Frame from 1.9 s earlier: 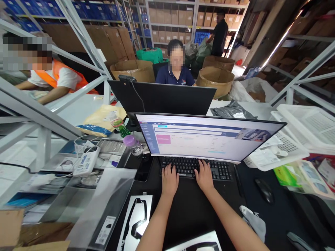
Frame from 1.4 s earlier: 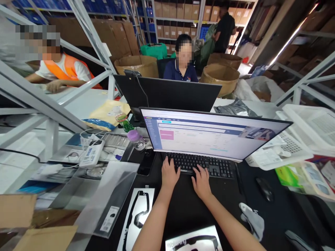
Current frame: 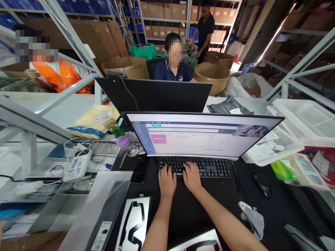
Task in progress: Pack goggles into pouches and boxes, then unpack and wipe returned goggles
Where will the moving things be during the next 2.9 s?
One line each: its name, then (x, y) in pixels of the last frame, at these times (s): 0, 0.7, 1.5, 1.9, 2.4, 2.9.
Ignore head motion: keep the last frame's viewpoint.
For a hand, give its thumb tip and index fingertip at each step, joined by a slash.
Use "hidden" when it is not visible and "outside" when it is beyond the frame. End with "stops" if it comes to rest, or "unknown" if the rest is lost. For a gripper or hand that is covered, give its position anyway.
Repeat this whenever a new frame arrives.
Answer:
right hand: (185, 171)/(182, 164) (173, 165)/(170, 159) (183, 175)/(180, 169) (184, 180)/(182, 173) (181, 175)/(178, 169) (181, 173)/(180, 170)

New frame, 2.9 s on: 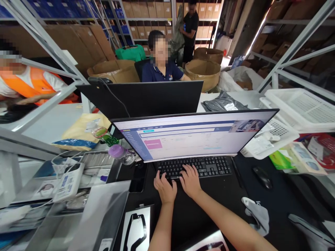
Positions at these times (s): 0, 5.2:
white goggles box: (208, 244) outside
grey handheld barcode scanner: (304, 226) outside
left hand: (171, 179)/(165, 173) (190, 221)/(179, 221)
right hand: (181, 177)/(180, 173) outside

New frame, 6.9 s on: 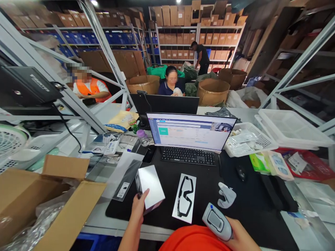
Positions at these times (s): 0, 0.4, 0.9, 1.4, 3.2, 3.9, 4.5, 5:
white goggles box: (150, 188) (168, 185) (178, 183) (156, 184) (168, 191) stops
grey handheld barcode scanner: (217, 222) (217, 230) (222, 212) (259, 206) (222, 224) (210, 213) stops
translucent plastic pouches with labels: (122, 176) (122, 176) (122, 176) (122, 176) (128, 173) (187, 183) (185, 183) (187, 184)
left hand: (149, 186)/(143, 187) (166, 185)/(170, 184) (176, 185)/(178, 185) (157, 193)/(142, 182) (127, 182)/(128, 180) (182, 190)/(181, 199) (178, 196)/(168, 190) (174, 197)/(174, 196)
right hand: (216, 237)/(210, 222) (215, 245)/(212, 235) (219, 225)/(216, 215) (255, 210)/(253, 215) (221, 240)/(217, 231) (216, 228)/(205, 217) (220, 227)/(208, 214) (219, 227)/(208, 216)

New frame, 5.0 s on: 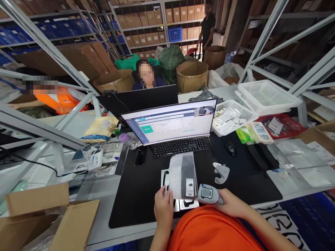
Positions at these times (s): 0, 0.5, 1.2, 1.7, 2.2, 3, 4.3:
grey handheld barcode scanner: (209, 195) (208, 191) (211, 191) (233, 178) (250, 169) stops
left hand: (171, 192)/(172, 191) (159, 193)/(162, 194) (162, 193)/(164, 196) (177, 193)/(176, 196) (179, 194)/(178, 200) (177, 193)/(177, 203) (179, 197)/(177, 207)

